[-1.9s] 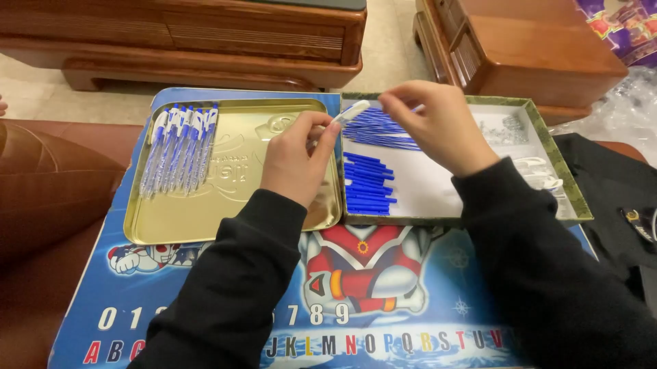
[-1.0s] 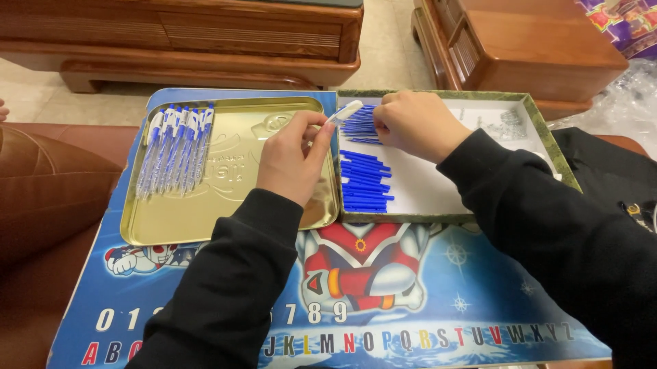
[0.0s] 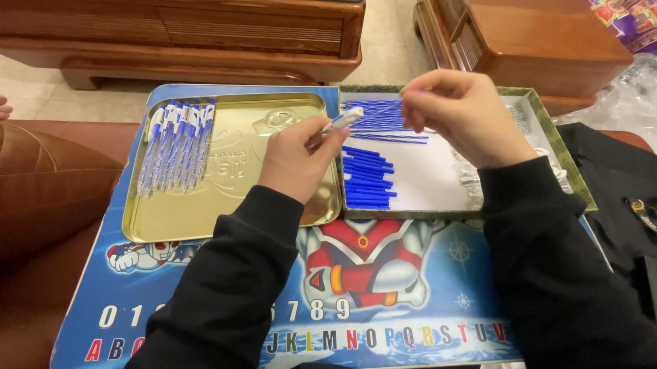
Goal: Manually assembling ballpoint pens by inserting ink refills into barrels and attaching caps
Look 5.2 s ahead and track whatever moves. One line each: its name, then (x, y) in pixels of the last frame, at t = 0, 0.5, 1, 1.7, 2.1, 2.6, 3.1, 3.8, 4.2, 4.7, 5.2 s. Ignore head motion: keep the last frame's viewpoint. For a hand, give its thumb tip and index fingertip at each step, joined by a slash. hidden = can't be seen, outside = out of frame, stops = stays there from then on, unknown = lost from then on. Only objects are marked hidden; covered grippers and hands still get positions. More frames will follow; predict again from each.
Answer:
clear pen barrel with white clip: (331, 126) (329, 122) (317, 112) (334, 135) (332, 135) (322, 130) (322, 135) (320, 133) (314, 127) (321, 138) (317, 138)
thin blue ink refill: (421, 103) (393, 94) (433, 83) (409, 78) (403, 83) hidden hidden hidden hidden hidden hidden
blue plastic pen plunger cap: hidden hidden hidden hidden hidden (359, 151) (359, 149) (357, 126) (363, 123) (375, 107) (359, 120)
left hand: (345, 131)/(337, 148) (343, 128)/(329, 152) (322, 116)/(324, 119) (346, 140)/(350, 125) (345, 139)/(349, 124) (341, 129)/(342, 106) (343, 133)/(346, 107) (337, 130)/(338, 106) (334, 125)/(332, 105) (352, 130)/(346, 121) (346, 127)/(342, 124)
right hand: (407, 102)/(401, 103) (394, 89)/(382, 98) (440, 77)/(427, 65) (396, 82)/(388, 91) (391, 88)/(381, 96) (375, 138)/(368, 140) (374, 149)/(369, 147) (365, 133)/(358, 119) (365, 140)/(361, 127) (356, 115)/(363, 110) (365, 108)/(351, 119)

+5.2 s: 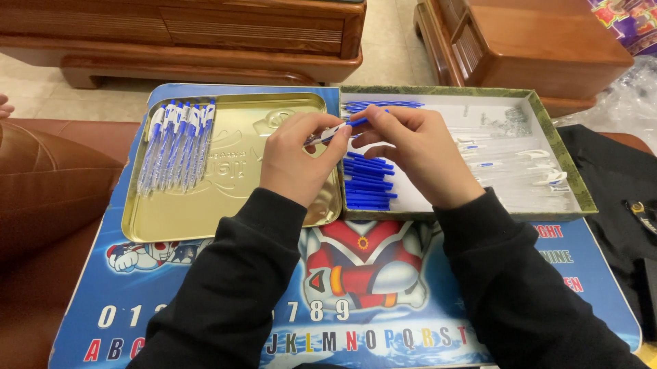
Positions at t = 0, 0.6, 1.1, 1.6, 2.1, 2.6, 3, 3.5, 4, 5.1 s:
clear pen barrel with white clip: (318, 138) (320, 138) (331, 141) (335, 139) (344, 151) (366, 148) (381, 148) (200, 96) hidden hidden
left hand: (347, 128)/(343, 124) (346, 131)/(342, 127) (359, 136)/(353, 124) (360, 139)/(353, 122) (364, 153)/(356, 140) (383, 152)/(371, 146) (400, 153)/(387, 144) (196, 104)/(201, 124) (245, 97)/(249, 86) (367, 148)/(375, 146)
right hand: (366, 109)/(352, 119) (368, 112)/(362, 118) (365, 123)/(361, 130) (376, 129)/(365, 124) (415, 108)/(397, 92) (470, 87)/(445, 52) (459, 89)/(422, 57) (457, 85)/(442, 64) (436, 91)/(429, 77) (394, 185)/(390, 178)

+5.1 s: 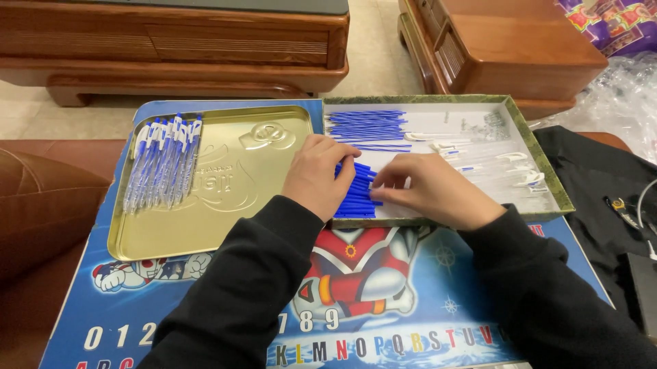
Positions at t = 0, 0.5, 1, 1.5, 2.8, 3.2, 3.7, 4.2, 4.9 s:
clear pen barrel with white clip: (431, 137) (431, 137) (431, 137) (431, 137) (323, 125) (344, 126) (344, 138) (348, 135) (319, 122)
left hand: (349, 159)/(357, 156) (354, 162)/(358, 160) (361, 164)/(359, 175) (360, 160)/(355, 173) (340, 121)/(340, 119) (347, 130)/(346, 128) (353, 138)/(358, 124) (348, 140)/(358, 116) (323, 129)/(319, 117)
right hand: (376, 193)/(372, 187) (369, 182)/(361, 172) (468, 142)/(468, 144) (457, 130)/(456, 128) (451, 117)/(441, 119) (446, 122)/(438, 112) (390, 110)/(386, 107) (386, 109)/(384, 108) (436, 106)/(433, 106)

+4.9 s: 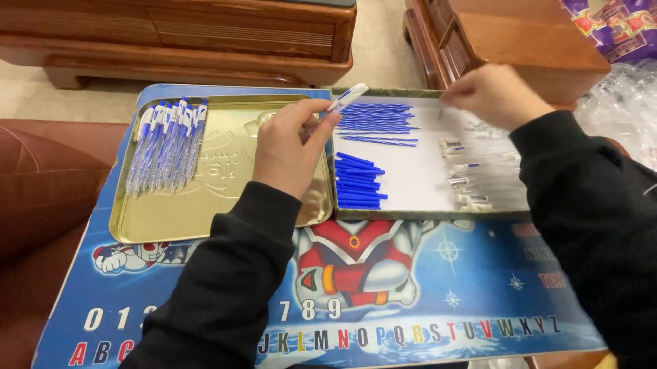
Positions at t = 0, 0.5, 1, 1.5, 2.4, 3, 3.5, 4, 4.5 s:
clear pen barrel with white clip: (328, 112) (330, 113) (329, 122) (331, 124) (346, 138) (343, 127) (352, 134) (346, 132) (320, 109)
thin blue ink refill: (380, 142) (380, 142) (380, 142) (396, 130) (428, 104) (469, 61) (445, 76) (434, 84) hidden
left hand: (334, 118)/(331, 106) (333, 119)/(332, 109) (330, 130)/(329, 121) (333, 130)/(332, 123) (358, 142)/(350, 140) (361, 123)/(345, 154) (365, 135)/(348, 134) (356, 136)/(346, 132) (330, 112)/(321, 110)
right hand: (446, 101)/(443, 101) (478, 119)/(476, 119) (394, 138)/(392, 136) (388, 136)/(392, 134) (404, 118)/(399, 105) (443, 67)/(431, 68) (421, 80)/(410, 86) (410, 88)/(398, 100) (361, 156)/(356, 148)

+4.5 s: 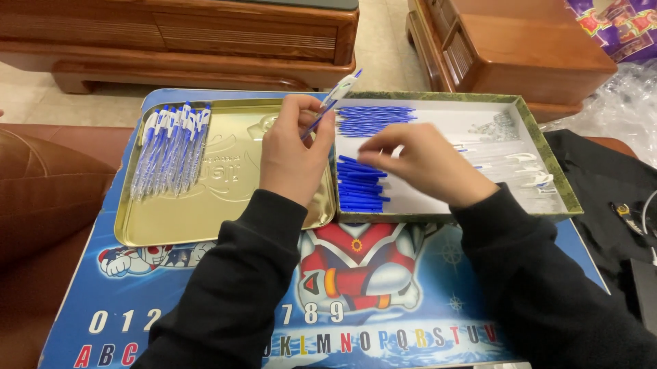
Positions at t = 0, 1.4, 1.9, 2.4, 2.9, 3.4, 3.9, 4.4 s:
clear pen barrel with white clip: (321, 113) (345, 130) (342, 134) (341, 129) (347, 133) (349, 135) (350, 143) (368, 157)
blue plastic pen plunger cap: (361, 165) (412, 93) (404, 106) (388, 108) hidden hidden hidden hidden
left hand: (330, 116)/(322, 113) (348, 138)/(344, 130) (355, 136)/(351, 124) (350, 133)/(346, 120) (358, 136)/(352, 123) (355, 143)/(348, 129) (359, 149)/(349, 132) (380, 161)/(378, 142)
right hand: (362, 159)/(357, 151) (391, 99)/(387, 96) (380, 116)/(376, 116) (403, 98)/(391, 93) (386, 117)/(380, 125) (396, 114)/(389, 119) (407, 142)/(390, 130) (415, 110)/(410, 89)

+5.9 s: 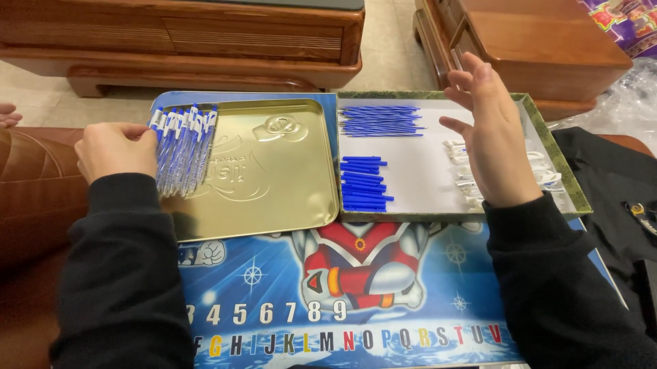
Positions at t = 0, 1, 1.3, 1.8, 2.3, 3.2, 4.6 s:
clear pen barrel with white clip: (155, 128) (146, 156) hidden hidden hidden hidden hidden
clear pen barrel with white clip: hidden hidden hidden (493, 128) (544, 76) (337, 135) (331, 118)
left hand: (148, 135)/(148, 133) (226, 113)/(231, 108) (282, 129)/(287, 123) (283, 128)/(289, 126) (324, 115)/(329, 105) (313, 92)/(328, 93) (344, 116)/(345, 94)
right hand: (483, 69)/(461, 54) (426, 137)/(423, 138) (478, 149)/(478, 148) (480, 145)/(479, 142) (532, 61)/(528, 57) (490, 123)/(486, 124) (408, 104)/(404, 100)

